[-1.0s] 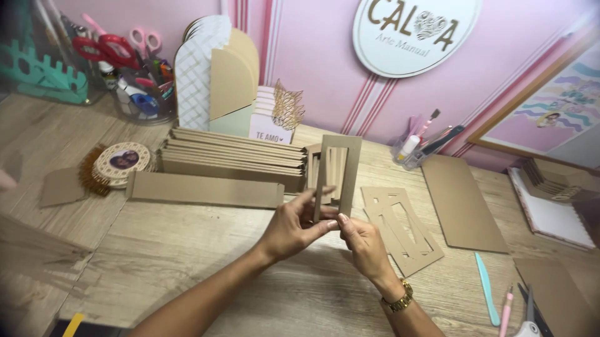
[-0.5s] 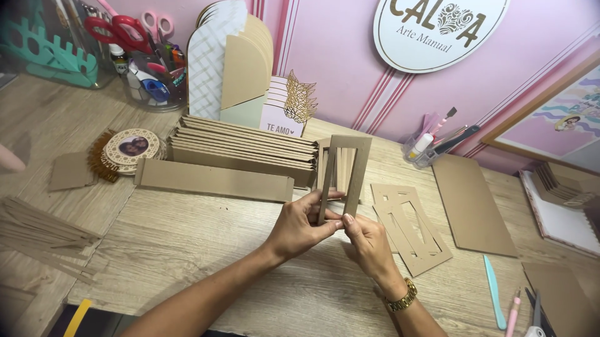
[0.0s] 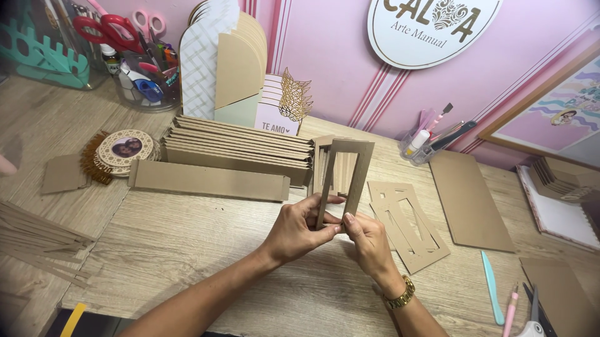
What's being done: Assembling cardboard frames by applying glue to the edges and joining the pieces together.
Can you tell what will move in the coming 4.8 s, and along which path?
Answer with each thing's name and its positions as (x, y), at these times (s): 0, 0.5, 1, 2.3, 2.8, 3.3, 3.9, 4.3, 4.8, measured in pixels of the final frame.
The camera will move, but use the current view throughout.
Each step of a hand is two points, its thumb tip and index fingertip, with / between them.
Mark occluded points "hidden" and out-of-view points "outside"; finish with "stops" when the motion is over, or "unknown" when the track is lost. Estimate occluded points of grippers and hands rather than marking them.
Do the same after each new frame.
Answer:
rectangular cardboard window frame: (345, 184) (346, 188) (351, 192) (360, 208) (362, 215) (363, 219) stops
left hand: (341, 230)/(345, 200) (339, 232)/(346, 204) (339, 238)/(349, 206) (340, 250)/(357, 219) (339, 254)/(357, 224) (339, 256)/(358, 227) (339, 259)/(359, 227) stops
right hand: (347, 217)/(336, 227) (349, 215)/(349, 241) (351, 216)/(355, 242) (370, 213)/(367, 241) (380, 210)/(368, 232) (386, 208)/(370, 229) (391, 208)/(369, 223) (391, 207)/(372, 225) (385, 206)/(364, 223)

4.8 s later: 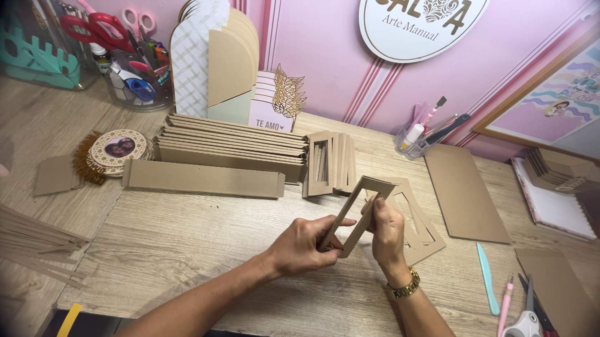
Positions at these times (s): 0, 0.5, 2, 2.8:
rectangular cardboard window frame: (357, 215) (354, 214) (340, 184) (308, 178)
left hand: (337, 254)/(355, 224) (338, 254)/(356, 224) (332, 225)/(338, 187) (309, 186)/(311, 171)
right hand: (379, 200)/(359, 218) (373, 202)/(358, 222) (336, 210)/(333, 231) (315, 238)/(344, 225)

